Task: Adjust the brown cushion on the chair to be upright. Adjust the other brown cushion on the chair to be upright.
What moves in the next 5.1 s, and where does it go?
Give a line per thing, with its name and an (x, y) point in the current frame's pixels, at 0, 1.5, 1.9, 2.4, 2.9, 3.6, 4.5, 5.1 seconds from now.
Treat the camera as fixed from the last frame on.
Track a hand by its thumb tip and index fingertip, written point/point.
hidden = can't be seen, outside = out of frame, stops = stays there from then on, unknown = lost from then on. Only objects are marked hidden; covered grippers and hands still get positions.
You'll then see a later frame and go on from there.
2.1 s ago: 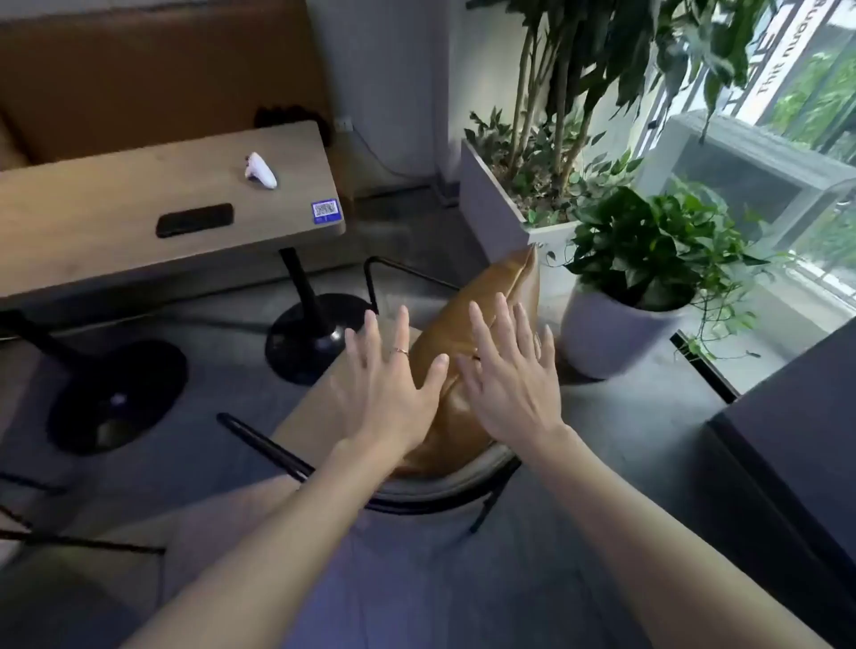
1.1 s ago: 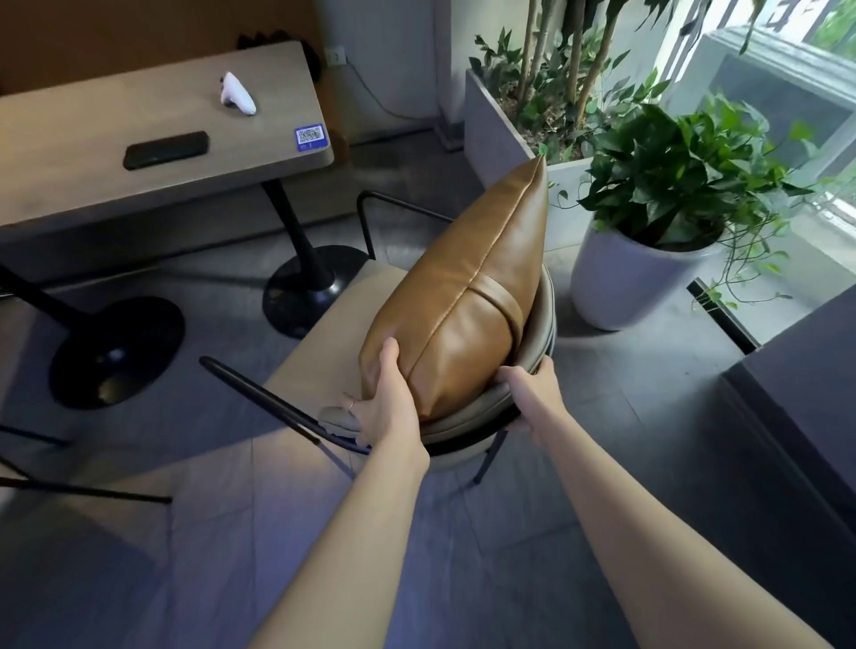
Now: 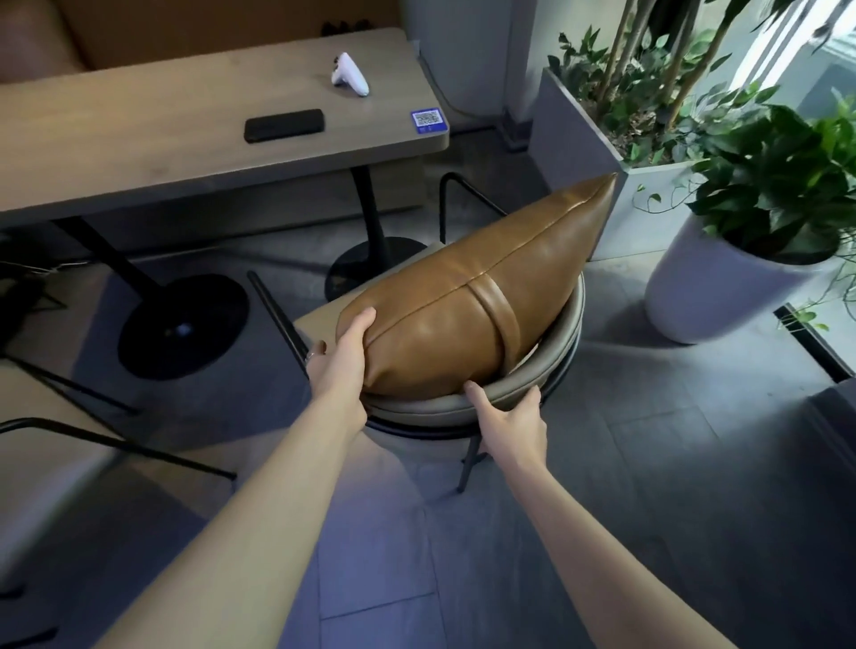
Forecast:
brown leather cushion: (471, 294) (362, 279) (339, 268) (334, 268) (303, 275) (295, 282) (357, 269) (354, 300)
beige chair with black metal frame: (441, 408) (368, 364) (357, 354) (362, 349) (352, 355) (336, 363) (376, 329) (376, 329)
left hand: (377, 298)/(329, 337) (401, 333)/(367, 231) (372, 324)/(346, 219) (379, 327)/(357, 215) (445, 280)/(414, 183) (416, 300)/(425, 206) (351, 193)/(341, 147) unknown
right hand: (464, 377)/(516, 389) (391, 332)/(410, 349) (366, 316)/(417, 339) (409, 290)/(441, 292) (421, 288)/(473, 281) (421, 282)/(460, 284) (409, 205)/(427, 208) unknown

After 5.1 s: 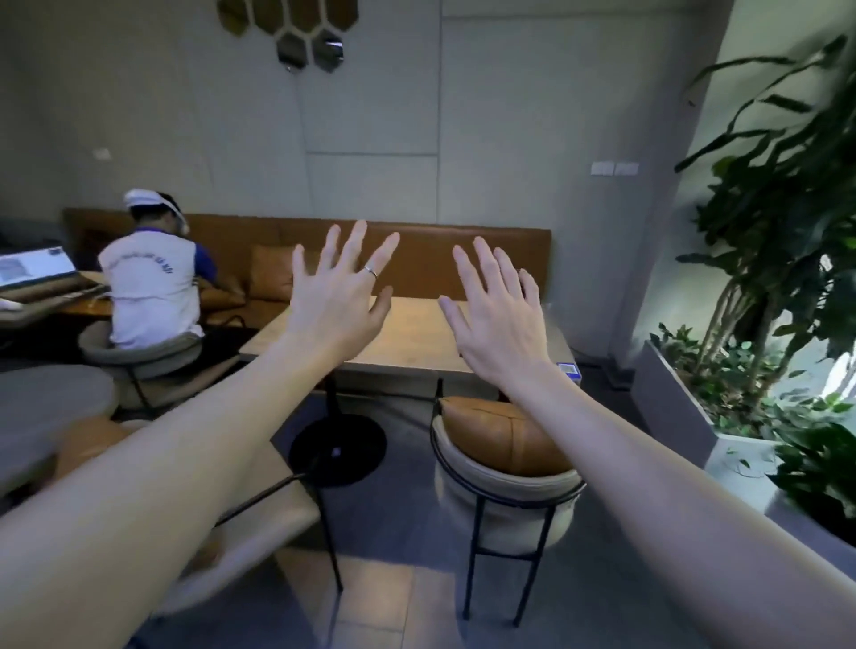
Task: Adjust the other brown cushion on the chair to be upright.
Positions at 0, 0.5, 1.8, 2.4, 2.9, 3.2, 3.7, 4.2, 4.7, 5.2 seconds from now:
brown leather cushion: (100, 455) (100, 455) (100, 455) (21, 444) (52, 453) (60, 451) (98, 451) (155, 431) (163, 426) (165, 423)
beige chair with black metal frame: (227, 522) (227, 522) (227, 522) (232, 533) (233, 534) (235, 536) (243, 538) (256, 535) (252, 535) (255, 529)
left hand: (393, 285)/(392, 230) (78, 256)/(63, 192) (104, 457)/(60, 453) (95, 466)/(50, 485) (91, 468)/(52, 496) (89, 472)/(52, 497) (124, 475)/(85, 502) (187, 442)/(157, 471) (170, 423)/(153, 457) (171, 412)/(158, 434)
right hand: (444, 293)/(460, 250) (174, 265)/(195, 200) (130, 479)/(149, 452) (112, 479)/(135, 465) (159, 522)/(202, 502) (156, 526)/(203, 523) (208, 508)/(244, 502) (264, 465)/(286, 458) (248, 469)/(281, 474) (210, 474)/(258, 479)

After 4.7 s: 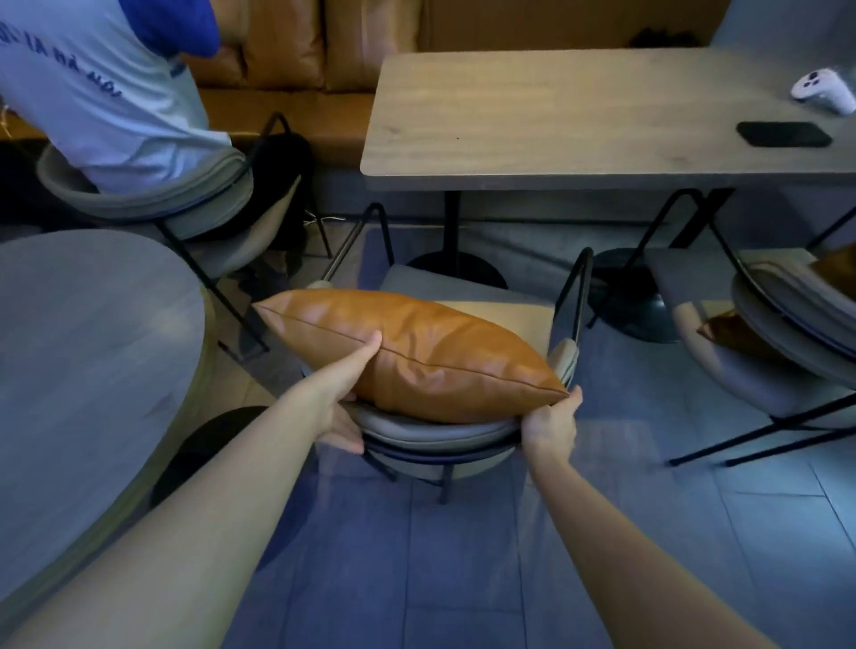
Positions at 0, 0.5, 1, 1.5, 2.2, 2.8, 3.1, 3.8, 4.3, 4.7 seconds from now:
brown leather cushion: (415, 355) (423, 346) (493, 327) (496, 323) (499, 303) (494, 297) (493, 297) (492, 303) (497, 308) (499, 307)
beige chair with black metal frame: (441, 428) (430, 420) (485, 396) (481, 390) (493, 371) (496, 375) stops
left hand: (390, 336)/(350, 388) (369, 312)/(327, 343) (436, 307)/(389, 342) (428, 310)/(387, 330) (425, 302)/(396, 319) (414, 292)/(385, 303) (411, 295)/(382, 302) (415, 301)/(368, 311) stops
right hand: (537, 390)/(577, 386) (469, 405)/(539, 398) (542, 371)/(592, 358) (463, 386)/(543, 400) (459, 406)/(472, 373) (433, 377)/(434, 361) (434, 380)/(433, 363) (406, 362)/(430, 356) (411, 373)/(435, 366) (417, 386)/(438, 377)

